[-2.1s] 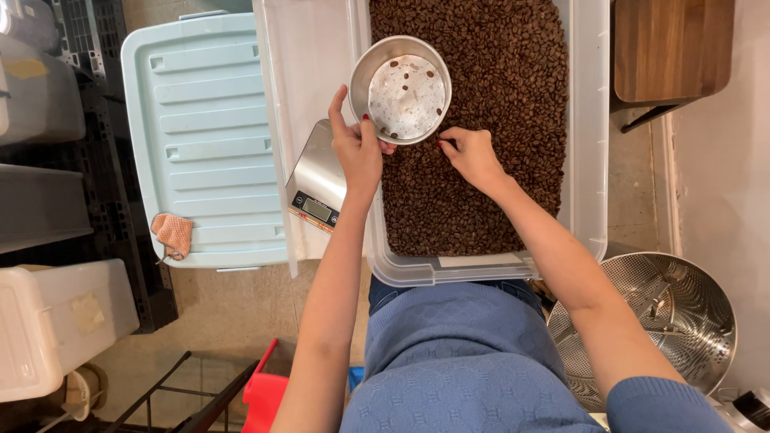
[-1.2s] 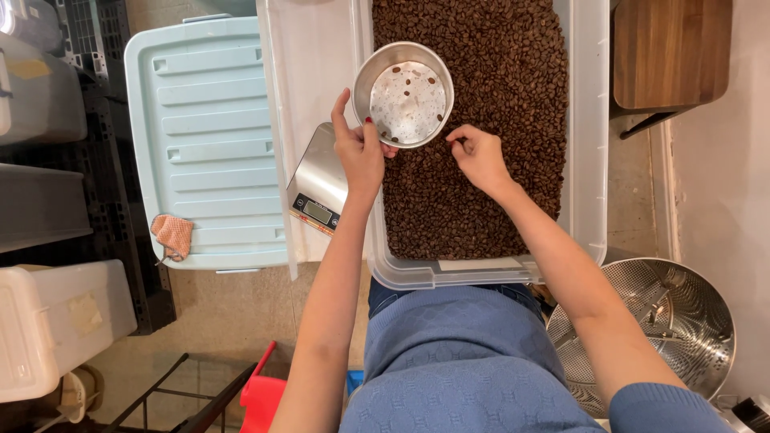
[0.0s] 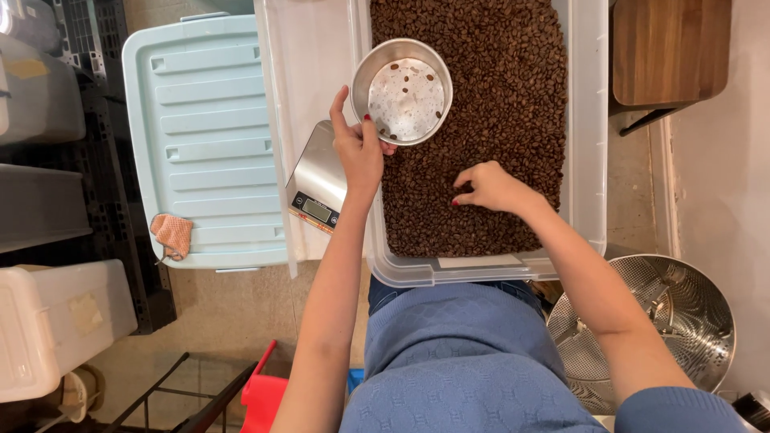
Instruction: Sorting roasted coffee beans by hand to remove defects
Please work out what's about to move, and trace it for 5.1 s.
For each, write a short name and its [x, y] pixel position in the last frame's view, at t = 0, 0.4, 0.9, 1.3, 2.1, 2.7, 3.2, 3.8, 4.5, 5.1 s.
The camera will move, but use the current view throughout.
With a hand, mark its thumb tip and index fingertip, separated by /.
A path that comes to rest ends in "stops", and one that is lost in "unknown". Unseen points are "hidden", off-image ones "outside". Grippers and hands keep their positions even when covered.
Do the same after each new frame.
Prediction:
round metal tin: [402, 91] [401, 93] [401, 93] [402, 92] [402, 93] [399, 88] [398, 59] stops
left hand: [364, 122]/[347, 91] [364, 122]/[346, 92] [363, 122]/[346, 91] [363, 121]/[345, 90] [363, 122]/[345, 92] [361, 117]/[341, 86] [362, 88]/[343, 54] stops
right hand: [457, 195]/[453, 187] [468, 147]/[462, 138] [474, 149]/[471, 144] [467, 130]/[462, 141] [445, 151]/[440, 147] [442, 146]/[434, 142] [443, 152]/[436, 152] [427, 164]/[427, 161] [423, 127]/[418, 121] [458, 141]/[451, 150]

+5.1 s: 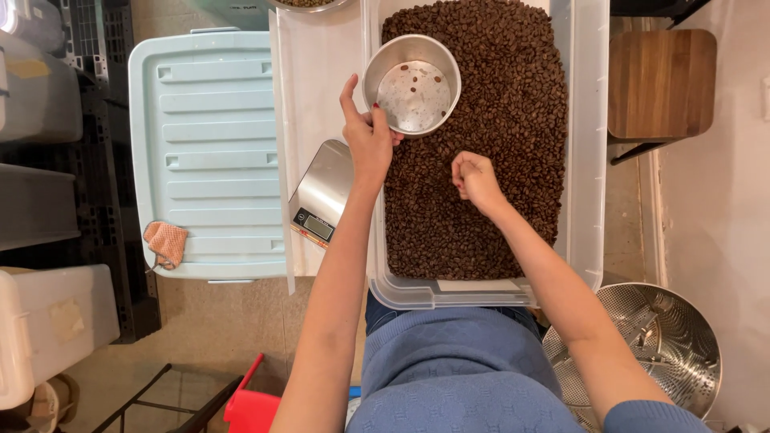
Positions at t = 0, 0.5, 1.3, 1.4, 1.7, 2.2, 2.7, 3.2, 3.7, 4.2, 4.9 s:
right hand: [463, 167]/[457, 176] [496, 121]/[486, 119] [496, 112]/[488, 113] [509, 115]/[512, 119] [494, 135]/[477, 146] [461, 144]/[456, 138] [497, 121]/[492, 129] [477, 144]/[472, 139] [476, 142]/[471, 145] [517, 119]/[503, 125] [492, 104]/[488, 102]

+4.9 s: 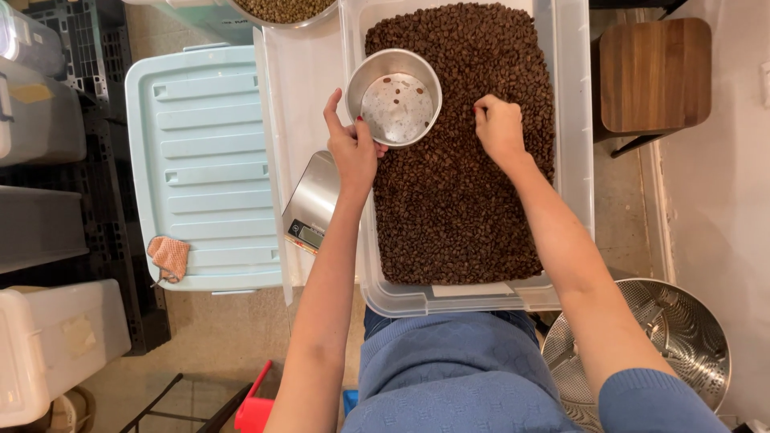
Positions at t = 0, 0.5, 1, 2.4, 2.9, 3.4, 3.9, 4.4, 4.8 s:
left hand: [356, 122]/[340, 93] [360, 124]/[344, 91] [359, 126]/[342, 93] [366, 135]/[349, 99] [359, 135]/[337, 102] [354, 129]/[334, 101] [354, 129]/[332, 100] [360, 132]/[336, 99] [360, 132]/[339, 97]
right hand: [479, 108]/[475, 106] [514, 153]/[509, 159] [494, 192]/[489, 186] [421, 134]/[395, 122] [513, 224]/[497, 220] [485, 119]/[469, 122] [439, 166]/[445, 144] [470, 73]/[473, 70] [467, 70]/[469, 72]

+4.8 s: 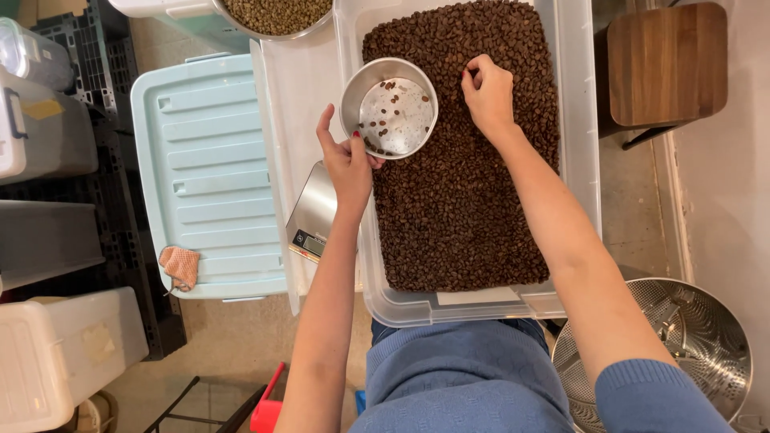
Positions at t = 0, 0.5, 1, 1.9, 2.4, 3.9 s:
right hand: [465, 71]/[468, 74] [512, 109]/[503, 113] [482, 116]/[477, 108] [464, 117]/[462, 115] [488, 134]/[488, 140] [447, 135]/[439, 126]

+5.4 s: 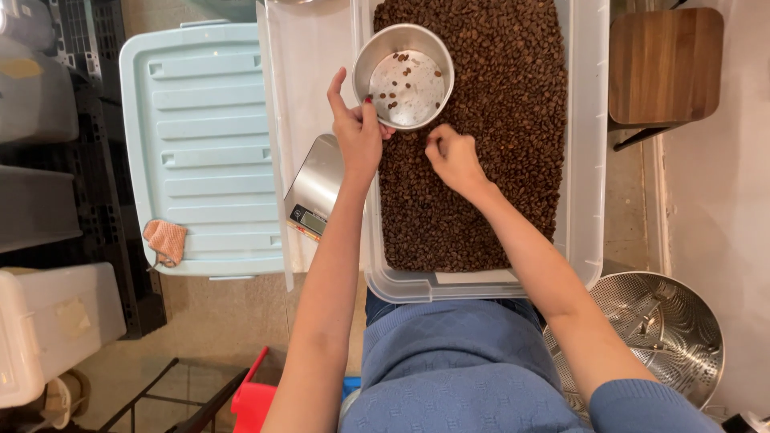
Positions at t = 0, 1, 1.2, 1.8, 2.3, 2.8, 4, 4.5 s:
round metal tin: [403, 77] [403, 76] [403, 76] [403, 76] [402, 72] [402, 56] stops
left hand: [367, 106]/[347, 72] [366, 105]/[345, 69] [366, 106]/[345, 69] [366, 105]/[344, 70] [367, 102]/[345, 67] [364, 84]/[344, 47] stops
right hand: [432, 143]/[430, 143] [411, 147]/[413, 145] [426, 156]/[426, 162] [424, 157]/[415, 156] [438, 149]/[432, 158] [407, 146]/[400, 138] [409, 122]/[410, 117] [510, 152]/[498, 159]

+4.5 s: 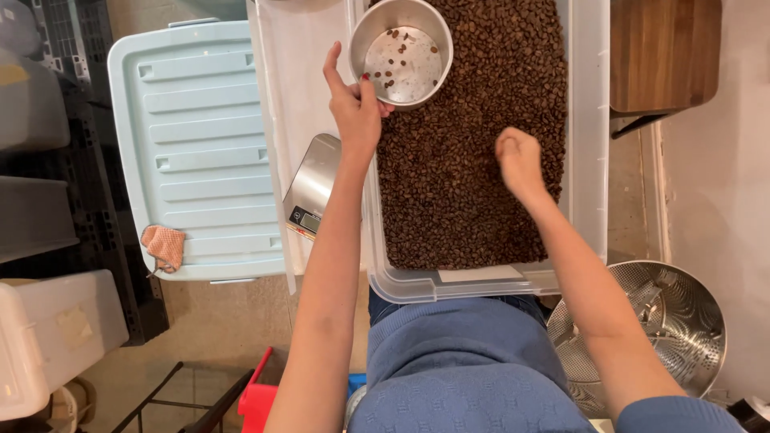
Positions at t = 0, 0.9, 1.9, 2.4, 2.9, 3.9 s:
right hand: [510, 148]/[499, 155] [504, 146]/[504, 144] [513, 146]/[511, 155] [462, 187]/[456, 180] [484, 174]/[485, 176] [456, 161]/[452, 170]

